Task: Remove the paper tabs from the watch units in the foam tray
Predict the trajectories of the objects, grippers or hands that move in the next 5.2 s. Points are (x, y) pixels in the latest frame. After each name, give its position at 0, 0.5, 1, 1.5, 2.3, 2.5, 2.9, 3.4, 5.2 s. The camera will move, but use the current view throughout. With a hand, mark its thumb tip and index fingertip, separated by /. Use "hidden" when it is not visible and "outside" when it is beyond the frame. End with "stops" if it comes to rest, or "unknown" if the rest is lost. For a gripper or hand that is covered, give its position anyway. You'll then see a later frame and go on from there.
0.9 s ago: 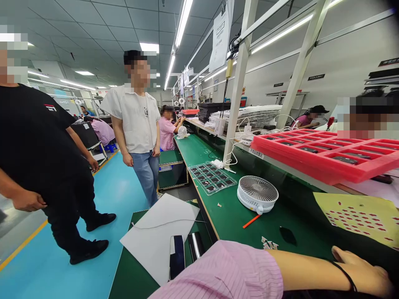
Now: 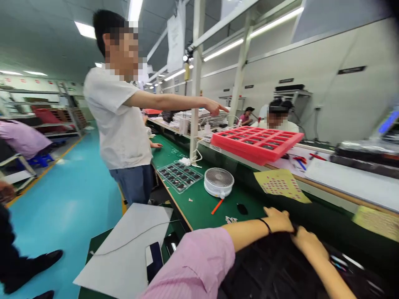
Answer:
stack of purple watch units: hidden hidden (277, 227) (300, 238) (372, 284) (371, 285) (373, 284) (378, 290) (302, 245)
left hand: (294, 230)/(286, 219) (274, 226)/(282, 227) (273, 233)/(284, 228) (300, 248)/(310, 245) (373, 283)/(384, 281) (370, 282)/(382, 282) (377, 285)/(382, 278) (388, 295)/(390, 283) (297, 246)/(314, 252)
right hand: (293, 230)/(288, 227) (374, 271)/(379, 256) outside outside outside/(372, 280) outside/(375, 282) outside/(375, 280) outside/(378, 285) unknown

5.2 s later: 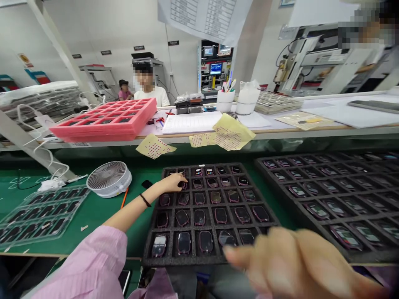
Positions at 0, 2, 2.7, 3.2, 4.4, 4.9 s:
stack of purple watch units: (183, 184) (216, 182) (216, 182) (208, 185) (176, 198) (178, 194)
left hand: (181, 188)/(188, 183) (214, 185)/(216, 180) (213, 187)/(216, 176) (207, 192)/(209, 178) (151, 200)/(152, 200) (172, 194)/(172, 195)

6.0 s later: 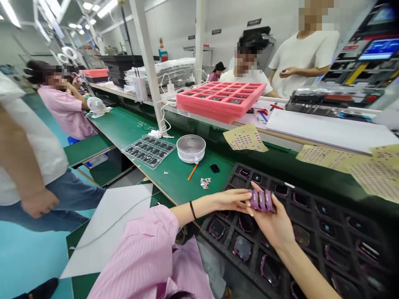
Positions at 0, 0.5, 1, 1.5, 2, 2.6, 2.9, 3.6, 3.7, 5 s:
stack of purple watch units: (262, 201) (257, 200) (259, 198) (264, 196) (265, 195) (270, 196) (269, 196) (274, 196) (273, 197) (257, 198)
left hand: (253, 196)/(256, 199) (249, 194)/(250, 195) (211, 178)/(210, 179) (255, 189)/(257, 186) (260, 188)/(258, 186) (264, 192)/(264, 186) (265, 190)/(263, 188) (267, 189)/(262, 192) (267, 190)/(262, 193) (251, 200)/(244, 200)
right hand: (269, 193)/(254, 184) (263, 192)/(249, 182) (266, 191)/(254, 182) (273, 191)/(265, 182) (276, 190)/(268, 180) (279, 190)/(273, 180) (277, 191)/(272, 181) (281, 192)/(278, 180) (281, 193)/(279, 181) (261, 193)/(255, 182)

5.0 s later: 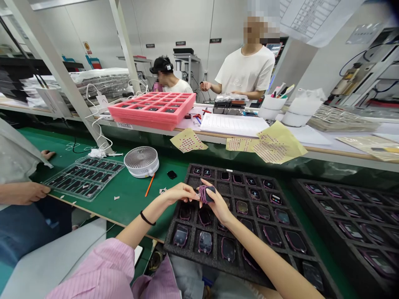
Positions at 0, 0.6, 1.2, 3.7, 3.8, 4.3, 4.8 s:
stack of purple watch units: (206, 194) (205, 200) (200, 211) (220, 189) (218, 189) (208, 195) (213, 193)
left hand: (201, 198)/(196, 200) (200, 207)/(192, 199) (197, 218)/(188, 209) (215, 192)/(219, 186) (213, 195)/(217, 188) (168, 191)/(165, 191) (207, 186)/(207, 183)
right hand: (207, 189)/(202, 180) (204, 193)/(195, 187) (195, 206)/(191, 210) (220, 186)/(222, 174) (217, 187)/(221, 175) (208, 191)/(209, 179) (213, 188)/(216, 176)

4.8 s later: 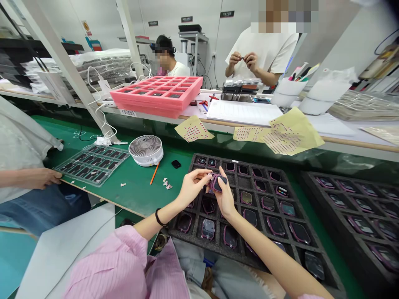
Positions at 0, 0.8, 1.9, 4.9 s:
stack of purple watch units: (217, 183) (226, 179) (237, 183) (246, 186)
left hand: (212, 176)/(212, 173) (224, 185)/(222, 172) (242, 194)/(246, 174) (228, 172)/(230, 168)
right hand: (218, 178)/(220, 166) (227, 175)/(229, 166) (236, 180)/(234, 172) (241, 177)/(236, 175)

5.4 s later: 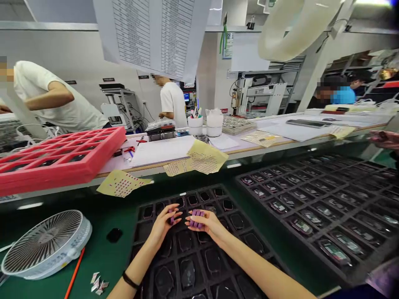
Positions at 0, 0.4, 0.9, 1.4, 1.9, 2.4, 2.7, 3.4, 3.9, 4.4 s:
stack of purple watch units: (197, 219) (198, 222) (184, 232) (170, 230) (159, 221) hidden hidden hidden hidden hidden
second bunch of purple watch units: (139, 265) (139, 265) (139, 265) (139, 265) (139, 265) (137, 264) (136, 264) (160, 252) (169, 243) (188, 238)
left hand: (175, 213)/(177, 206) (161, 215)/(165, 206) (147, 232)/(155, 223) (175, 241)/(178, 217) (169, 233)/(166, 211) (183, 232)/(184, 218) (137, 270)/(144, 257) (161, 261)/(171, 244) (173, 255)/(178, 237) (189, 248)/(196, 236)
right hand: (191, 218)/(190, 214) (192, 221)/(191, 216) (177, 233)/(177, 225) (166, 229)/(169, 230) (176, 209)/(174, 210) (191, 211)/(188, 207) (181, 228)/(176, 217) (180, 223)/(179, 209) (191, 209)/(188, 197) (206, 196)/(201, 186)

